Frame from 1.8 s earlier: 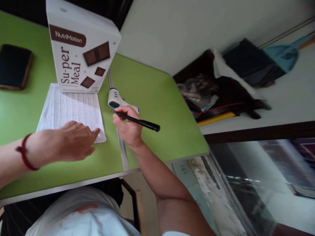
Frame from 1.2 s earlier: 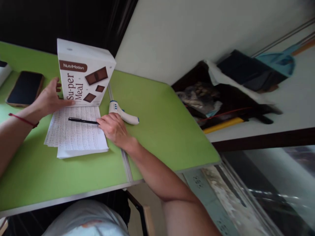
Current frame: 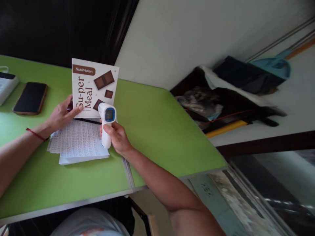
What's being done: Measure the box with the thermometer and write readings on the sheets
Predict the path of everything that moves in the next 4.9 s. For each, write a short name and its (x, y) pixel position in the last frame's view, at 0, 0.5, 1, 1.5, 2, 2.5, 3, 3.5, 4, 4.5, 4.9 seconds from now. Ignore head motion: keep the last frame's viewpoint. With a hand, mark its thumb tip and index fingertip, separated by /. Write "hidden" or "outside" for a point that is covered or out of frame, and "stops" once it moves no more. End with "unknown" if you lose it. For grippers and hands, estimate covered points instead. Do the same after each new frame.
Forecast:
white Su-per Meal box: (94, 88) (95, 89) (95, 89) (95, 89) (95, 89) (96, 89) (96, 89) (95, 89) (94, 89) (91, 86) (83, 78)
white and blue infrared thermometer: (107, 123) (106, 124) (106, 124) (106, 124) (106, 124) (106, 124) (105, 125) (105, 126) (113, 114) (124, 116) (127, 120)
left hand: (85, 107)/(82, 101) (85, 107)/(83, 100) (85, 108)/(83, 100) (85, 109)/(84, 101) (86, 109)/(84, 101) (86, 109)/(84, 100) (86, 109)/(84, 101) (86, 109)/(84, 101) (87, 108)/(81, 99) (85, 105)/(77, 94) (80, 102)/(70, 88)
right hand: (103, 126)/(101, 127) (102, 127)/(100, 127) (102, 127)/(100, 126) (101, 127)/(100, 127) (101, 127)/(100, 127) (101, 128)/(100, 128) (101, 127)/(100, 128) (99, 129)/(100, 129) (110, 128)/(109, 118) (124, 123)/(124, 114) (101, 127)/(99, 121)

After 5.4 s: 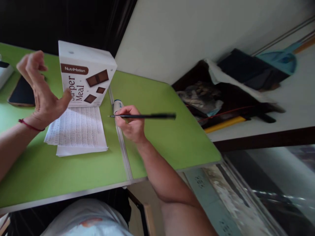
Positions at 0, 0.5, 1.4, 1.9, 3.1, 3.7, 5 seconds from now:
black pen: (143, 116) (124, 123) (117, 136) (120, 135) (122, 134) (126, 134) (124, 135)
left hand: (71, 93)/(46, 59) (89, 152)/(92, 156) (92, 151)/(99, 150) (93, 153)/(103, 148) (92, 150)/(100, 146) stops
right hand: (116, 116)/(119, 116) (105, 128)/(106, 125) (103, 133)/(107, 138) (104, 132)/(108, 137) stops

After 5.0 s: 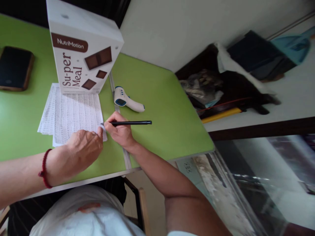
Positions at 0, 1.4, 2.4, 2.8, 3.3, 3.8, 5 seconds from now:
white Su-per Meal box: (84, 52) (80, 59) (90, 62) (90, 62) (90, 61) (90, 60) (75, 51)
black pen: (127, 123) (83, 112) stops
white and blue infrared thermometer: (128, 101) (122, 99) (105, 102) (105, 102) (102, 104) (104, 103) (122, 98)
left hand: (89, 141)/(100, 135) (68, 82)/(65, 68) (80, 85)/(76, 81) (79, 84)/(77, 81) (79, 85)/(76, 82) (81, 87)/(76, 82) (71, 84)/(54, 51)
right hand: (104, 121)/(109, 126) (122, 107)/(123, 93) (96, 105)/(98, 109) (97, 105)/(97, 108) (96, 107)/(95, 109) (96, 107)/(96, 109) (118, 106)/(120, 97)

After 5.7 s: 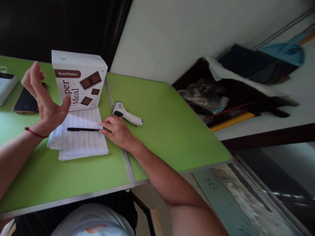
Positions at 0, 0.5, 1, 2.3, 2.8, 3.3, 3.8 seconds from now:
black pen: (86, 130) (120, 103) (121, 127) (120, 140) (121, 139) stops
left hand: (75, 97)/(41, 65) (94, 150)/(99, 147) (93, 156)/(99, 151) (96, 154)/(98, 156) (94, 154)/(97, 155) stops
right hand: (100, 129)/(98, 126) (107, 122)/(109, 121) (106, 127)/(106, 125) (106, 138)/(110, 142) stops

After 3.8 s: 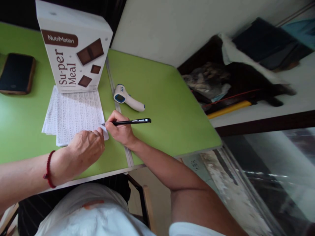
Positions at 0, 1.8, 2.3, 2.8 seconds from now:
black pen: (127, 122) (128, 119) (115, 115) (85, 106)
left hand: (91, 139)/(95, 139) (92, 141)/(102, 133) (78, 131)/(72, 137) (64, 87)/(52, 66)
right hand: (106, 122)/(111, 126) (108, 120)/(112, 124) (113, 107)/(108, 106) (105, 107)/(100, 104)

